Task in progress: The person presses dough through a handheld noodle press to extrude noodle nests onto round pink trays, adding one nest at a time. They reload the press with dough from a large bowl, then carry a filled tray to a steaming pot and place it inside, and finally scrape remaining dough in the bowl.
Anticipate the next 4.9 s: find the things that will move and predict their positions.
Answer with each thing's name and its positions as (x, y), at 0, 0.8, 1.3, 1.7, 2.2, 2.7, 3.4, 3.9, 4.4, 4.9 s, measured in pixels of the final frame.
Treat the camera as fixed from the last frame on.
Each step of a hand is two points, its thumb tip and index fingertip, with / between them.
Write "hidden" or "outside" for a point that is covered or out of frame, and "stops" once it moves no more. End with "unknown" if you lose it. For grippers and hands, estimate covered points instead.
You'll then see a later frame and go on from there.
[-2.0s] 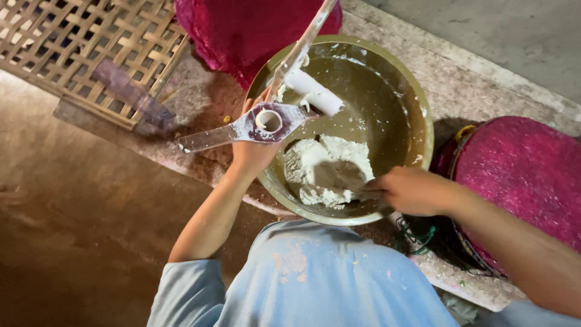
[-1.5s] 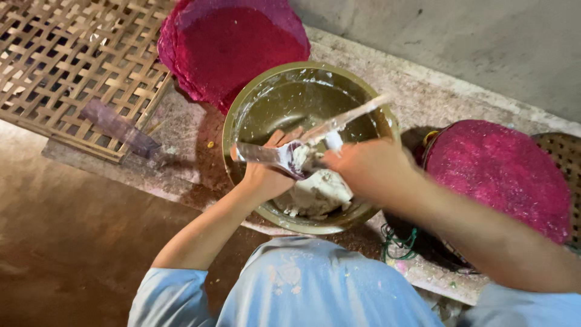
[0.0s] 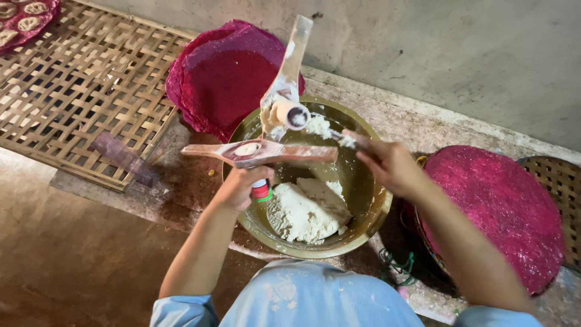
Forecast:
wooden noodle press barrel with handles: (252, 153) (257, 149) (274, 178) (282, 181) (261, 163) (268, 153) (246, 164) (354, 224) (501, 297) (528, 248)
wooden press plunger with white piston: (283, 102) (276, 96) (303, 147) (313, 151) (283, 127) (270, 92) (254, 101) (451, 198) (544, 301) (578, 233)
dough-covered wooden spatula: (340, 137) (335, 172) (335, 182) (335, 184) (343, 175) (312, 159) (322, 173) (296, 213) stops
left hand: (271, 173)/(272, 160) (274, 149)/(259, 119) (292, 190)/(286, 162) (288, 191)/(291, 166) (277, 167)/(271, 142) (275, 151)/(264, 126) (267, 172)/(237, 121) (367, 248)/(373, 217) (523, 323)/(535, 295) (484, 171)/(522, 141)
right hand: (356, 155)/(348, 135) (350, 187)/(340, 176) (349, 192)/(339, 180) (330, 192)/(322, 182) (345, 184)/(334, 168) (320, 185)/(314, 167) (336, 189)/(319, 171) (465, 192)/(420, 163) (546, 324)/(575, 281) outside/(537, 274)

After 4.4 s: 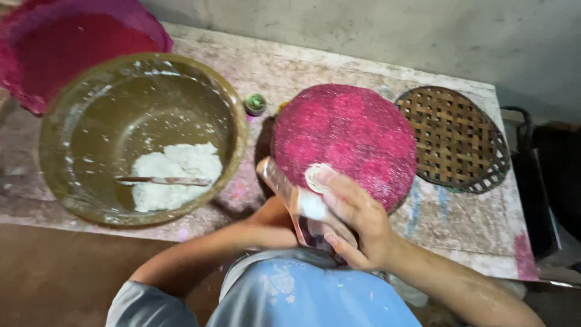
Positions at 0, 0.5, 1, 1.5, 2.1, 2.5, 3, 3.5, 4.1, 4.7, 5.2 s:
wooden noodle press barrel with handles: (304, 223) (327, 169) (309, 130) (313, 134) (329, 124) (332, 122) (325, 102) (329, 101) (341, 93) (354, 99) (363, 92)
wooden press plunger with white piston: (320, 216) (366, 145) (329, 112) (330, 112) (349, 105) (358, 102) (339, 82) (341, 81) (356, 75) (376, 80) (376, 72)
left hand: (320, 242)/(337, 213) (249, 94)/(303, 58) (254, 70)/(267, 64) (257, 70)/(270, 67) (292, 105)/(312, 115) (276, 71)/(302, 65) (265, 27)/(285, 38) (268, 31)/(285, 42) (308, 75)/(321, 88) (303, 17)/(338, 18) (313, 24)/(327, 39)
right hand: (332, 238)/(334, 190) (408, 171)/(366, 195) (363, 127)/(362, 163) (362, 125)/(366, 161) (377, 122)/(370, 147) (390, 122)/(373, 151) (366, 94)/(367, 129) (367, 92)/(372, 125) (379, 90)/(379, 116) (405, 93)/(391, 124) (399, 81)/(402, 112)

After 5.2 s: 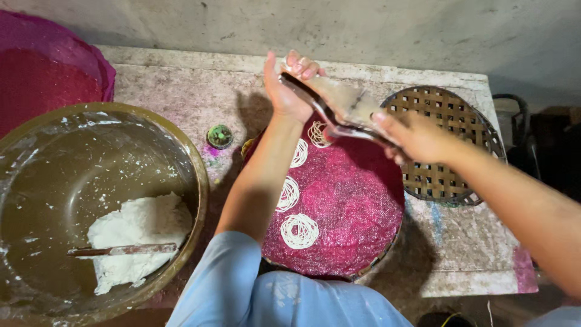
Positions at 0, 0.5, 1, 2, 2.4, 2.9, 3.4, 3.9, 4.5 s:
wooden noodle press barrel with handles: (336, 127) (347, 117) (351, 105) (365, 146) (368, 139) (390, 139) (417, 120) outside (26, 287)
wooden press plunger with white piston: (350, 103) (359, 97) (367, 88) (381, 130) (384, 123) (405, 122) (439, 107) outside (88, 283)
left hand: (268, 50)/(288, 67) (277, 47)/(297, 59) (315, 81)/(332, 97) (312, 70)/(332, 88) (316, 65)/(334, 83) (351, 92)/(376, 114) (355, 135)/(362, 102) outside (28, 320)/(65, 300)
right hand: (376, 115)/(384, 144) (384, 109)/(392, 136) (393, 107)/(393, 130) (412, 143)/(408, 165) (415, 138)/(413, 160) (436, 139)/(428, 157) (456, 140)/(445, 150) outside/(287, 313) (129, 239)/(108, 235)

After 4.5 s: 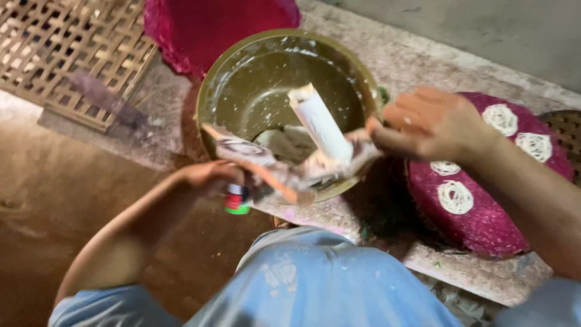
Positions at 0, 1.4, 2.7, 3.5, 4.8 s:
wooden noodle press barrel with handles: (245, 154) (223, 124) (248, 126) (271, 135) (235, 113)
wooden press plunger with white piston: (329, 159) (231, 75) (274, 79) (296, 97) (251, 69)
dough-covered wooden spatula: hidden (308, 165) (301, 114) (313, 126) (311, 108)
left hand: (243, 178)/(261, 177) (242, 124)/(227, 96) (265, 132)/(261, 112) (276, 137)/(278, 110) (250, 116)/(245, 90)
right hand: (376, 135)/(371, 124) (317, 168)/(308, 164) (361, 122)/(346, 112) (301, 137)/(298, 130) (313, 117)/(303, 105)

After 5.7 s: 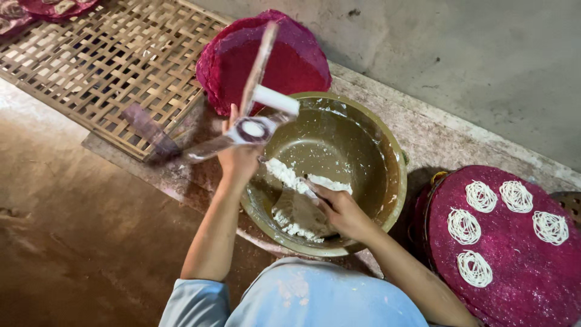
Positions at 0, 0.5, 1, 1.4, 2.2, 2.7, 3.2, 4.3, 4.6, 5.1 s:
wooden noodle press barrel with handles: (251, 131) (355, 223) (462, 311) (563, 295) (546, 237) (549, 229) (546, 227) (572, 307) (562, 314) (555, 301)
wooden press plunger with white piston: (256, 91) (451, 205) outside outside outside outside outside outside outside outside
dough-covered wooden spatula: (304, 188) (300, 202) (296, 215) stops
left hand: (265, 137)/(246, 112) (359, 248)/(370, 218) outside/(490, 311) (536, 248)/outside (515, 147)/(526, 154) (518, 143)/(534, 148) (503, 189)/(498, 203) (527, 195)/(544, 222) (521, 202)/(537, 227) (516, 244)/(523, 257)
right hand: (317, 204)/(309, 187) (486, 194)/(426, 149) outside/(538, 320) outside outside outside outside outside outside outside

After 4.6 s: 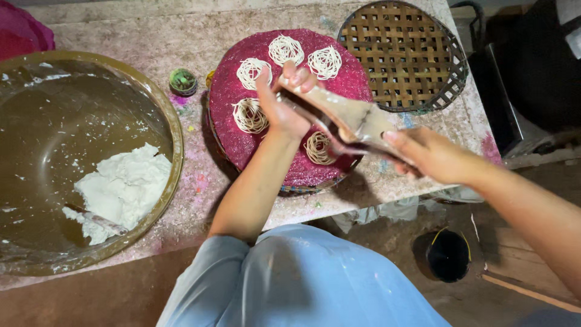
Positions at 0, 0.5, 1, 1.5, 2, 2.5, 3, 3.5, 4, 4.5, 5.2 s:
wooden noodle press barrel with handles: (339, 144) (346, 131) (356, 107) (327, 93) (333, 94) (349, 83) (366, 76) (350, 70) (357, 71) (376, 67) (401, 125)
wooden press plunger with white piston: (360, 121) (365, 113) (383, 92) (344, 75) (349, 73) (363, 63) (388, 57) (367, 53) (374, 54) (396, 52) (408, 122)
left hand: (261, 62)/(285, 79) (310, 99)/(327, 104) (311, 92)/(311, 68) (258, 15)/(281, 36) (260, 17)/(283, 35) (307, 43)/(331, 69) (289, 42)/(314, 46) outside/(312, 14) (295, 1)/(317, 15) (342, 27)/(364, 52) (248, 75)/(245, 52)
right hand: (389, 135)/(396, 165) (396, 130)/(397, 155) (408, 116)/(394, 141) (372, 90)/(375, 117) (376, 81)/(386, 113) (391, 76)/(396, 100) (411, 75)/(400, 101) (397, 64)/(393, 82) (401, 61)/(405, 91) (425, 63)/(417, 88) (414, 143)/(421, 153)

